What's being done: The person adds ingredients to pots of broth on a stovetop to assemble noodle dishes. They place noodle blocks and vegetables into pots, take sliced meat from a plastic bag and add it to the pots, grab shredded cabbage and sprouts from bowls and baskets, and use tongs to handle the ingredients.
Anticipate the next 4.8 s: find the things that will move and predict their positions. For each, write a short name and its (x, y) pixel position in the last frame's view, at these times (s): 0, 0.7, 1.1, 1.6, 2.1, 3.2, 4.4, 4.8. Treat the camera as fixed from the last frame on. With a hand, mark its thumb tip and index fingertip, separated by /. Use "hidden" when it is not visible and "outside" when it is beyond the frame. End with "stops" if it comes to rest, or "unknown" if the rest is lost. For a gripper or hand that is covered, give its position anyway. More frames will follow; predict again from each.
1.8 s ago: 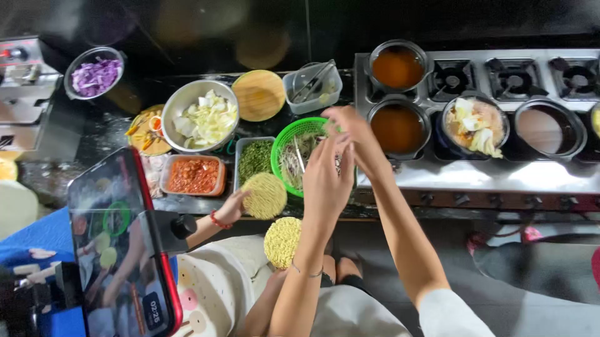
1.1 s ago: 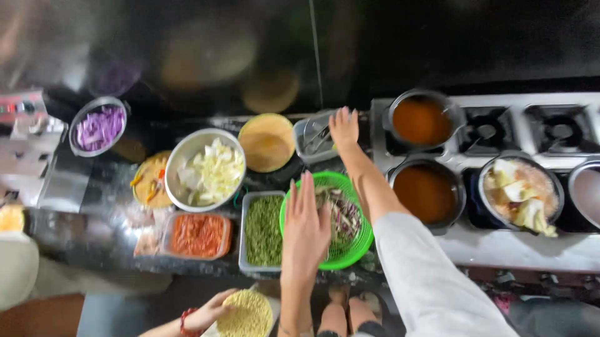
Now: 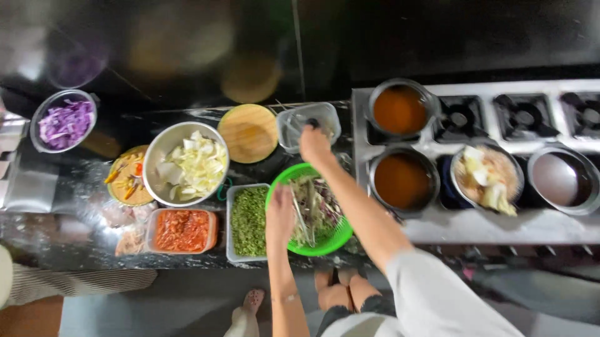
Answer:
metal tongs: (307, 127) (447, 262) (451, 304) outside outside outside (509, 251) (490, 238)
left hand: (286, 188)/(282, 182) (353, 199)/(352, 215) (353, 211)/(352, 223) (364, 217)/(357, 226) (379, 236)/(373, 238) (356, 247)/(350, 249) (392, 223)/(384, 225) (390, 223)/(383, 224)
right hand: (305, 138)/(310, 131) (415, 259)/(426, 259) (408, 256)/(414, 248) (397, 246)/(400, 247) (411, 255)/(416, 252) (447, 248)/(460, 245) outside/(599, 255) (572, 265)/(578, 261)

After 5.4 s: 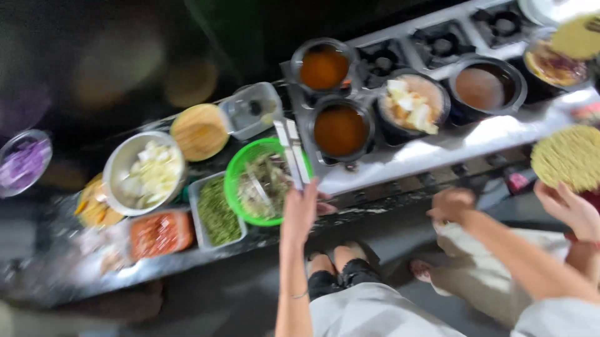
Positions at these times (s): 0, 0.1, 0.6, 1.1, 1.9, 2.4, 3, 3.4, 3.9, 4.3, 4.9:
metal tongs: (292, 154) (296, 165) (258, 196) (270, 176) stops
clear plastic bag for sliced pink meat: (112, 259) (112, 259) (112, 259) (112, 259) (64, 291) (95, 248) (249, 189) (252, 166) (242, 173) (240, 160) (247, 166)
left hand: (313, 181)/(320, 188) (313, 190)/(321, 196) (247, 213)/(264, 215) (147, 246)/(165, 241) (21, 306)/(59, 269) (68, 255)/(105, 220) (205, 208)/(226, 187) (212, 188)/(240, 195) (243, 187)/(242, 149) (261, 191)/(231, 148) (274, 200)/(239, 154)
right hand: (436, 208)/(442, 210) (381, 219)/(388, 224) (263, 224)/(261, 235) (213, 196)/(221, 190) (80, 275)/(68, 277) (125, 250)/(137, 218) (281, 178)/(264, 179) (240, 195)/(251, 163) (269, 204)/(264, 162) (284, 186)/(275, 160) (287, 173)/(292, 168)

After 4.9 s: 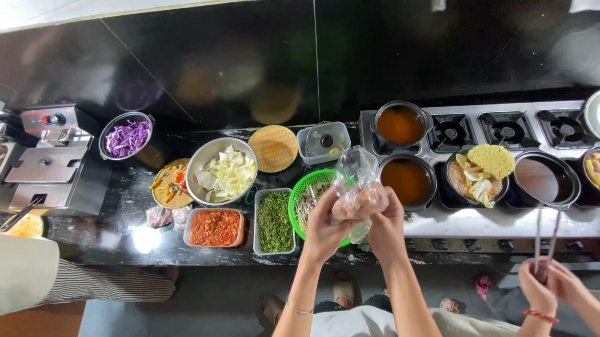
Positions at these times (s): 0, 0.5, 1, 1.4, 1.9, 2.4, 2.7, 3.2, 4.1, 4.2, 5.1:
clear plastic bag for sliced pink meat: (356, 190) (356, 191) (406, 206) (405, 207) (344, 210) (266, 144) (279, 147) stops
small folded plastic bag of meat: (158, 217) (158, 217) (158, 217) (158, 217) (158, 217) (158, 217) (158, 217) (153, 217) (228, 207) (242, 211) (336, 247)
left hand: (361, 221)/(338, 179) (357, 214)/(347, 184) (408, 210)/(403, 206) (402, 208)/(397, 217) (339, 217)/(334, 221) (188, 227)/(197, 227) (152, 234)/(162, 232) (142, 238)/(148, 237) (212, 206)/(226, 200) (229, 210)/(244, 211) (318, 242)/(347, 227)
right hand: (367, 201)/(371, 198) (373, 203)/(365, 193) (404, 220)/(405, 219) (406, 216)/(414, 223) (350, 229)/(355, 225) (247, 170)/(261, 165) (160, 213)/(146, 201) (152, 227)/(151, 207) (228, 211)/(240, 189) (237, 226)/(246, 200) (354, 279)/(348, 273)

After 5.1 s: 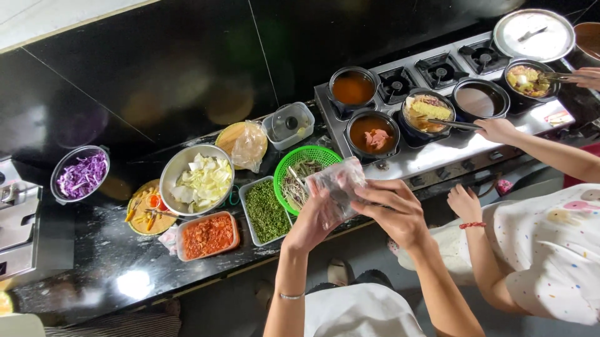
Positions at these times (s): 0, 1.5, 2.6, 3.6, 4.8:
small folded plastic bag of meat: (337, 190) (352, 159) (370, 165) (360, 161) (361, 171)
left hand: (322, 189)/(340, 173) (308, 190)/(312, 181) (318, 193)/(320, 193) (322, 202)/(325, 208) (313, 184)/(315, 167)
right hand: (362, 208)/(356, 202) (329, 183)/(327, 169) (362, 180)/(353, 162) (355, 180)/(352, 159) (356, 202)/(355, 184)

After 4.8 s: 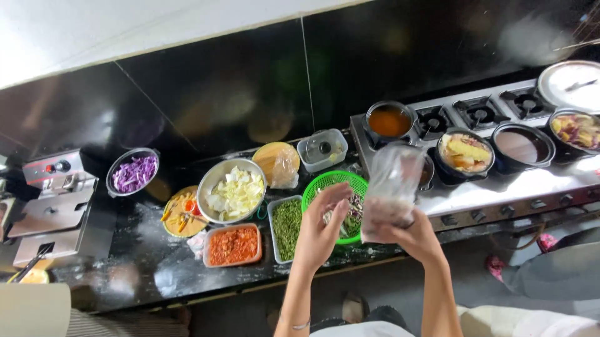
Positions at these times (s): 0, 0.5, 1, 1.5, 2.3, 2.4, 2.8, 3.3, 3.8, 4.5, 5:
small folded plastic bag of meat: (391, 194) (365, 232) (338, 212) (332, 222) (261, 234) (245, 238) (209, 238) (193, 244) (187, 245) (192, 246) (188, 238)
teal-handled scissors: hidden (263, 200) (263, 200) (263, 200) (263, 200) (263, 200) (263, 200) (263, 200) (273, 203) (288, 208) (267, 205)
left hand: (344, 199)/(347, 184) (351, 222)/(357, 215) (339, 205)/(340, 206) (324, 210)/(328, 212) (249, 224)/(258, 227) (232, 224)/(244, 227) (205, 229)/(211, 228) (187, 234)/(198, 233) (179, 241)/(189, 240) (184, 240)/(193, 238) (179, 232)/(190, 232)
right hand: (383, 224)/(383, 206) (381, 252)/(377, 229) (350, 209)/(351, 195) (333, 214)/(332, 212) (263, 217)/(262, 221) (245, 221)/(244, 225) (249, 194)/(257, 197) (239, 188)/(243, 181) (236, 192)/(240, 186) (266, 189)/(274, 185) (245, 189)/(268, 190)

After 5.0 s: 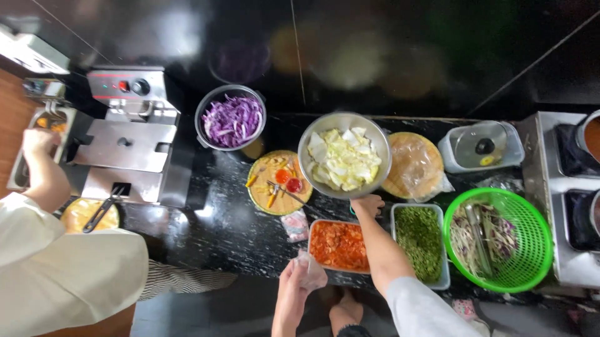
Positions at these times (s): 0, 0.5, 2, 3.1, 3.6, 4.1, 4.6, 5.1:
small folded plastic bag of meat: (311, 271) (313, 266) outside (480, 306) (466, 311) (417, 286) (403, 324) (358, 269)
teal-handled scissors: (355, 208) (366, 202) (426, 242) outside outside (408, 323) (468, 259) (377, 183)
left hand: (301, 261)/(312, 261) (304, 255)/(314, 250) outside (488, 299)/(484, 291) (477, 306)/(470, 303) (420, 307)/(417, 299) (401, 309)/(391, 305) (351, 257)/(340, 259)
right hand: (351, 194)/(376, 201) (353, 203)/(362, 207) (435, 323)/(440, 304) outside outside outside outside/(463, 332) (370, 198)/(378, 212)

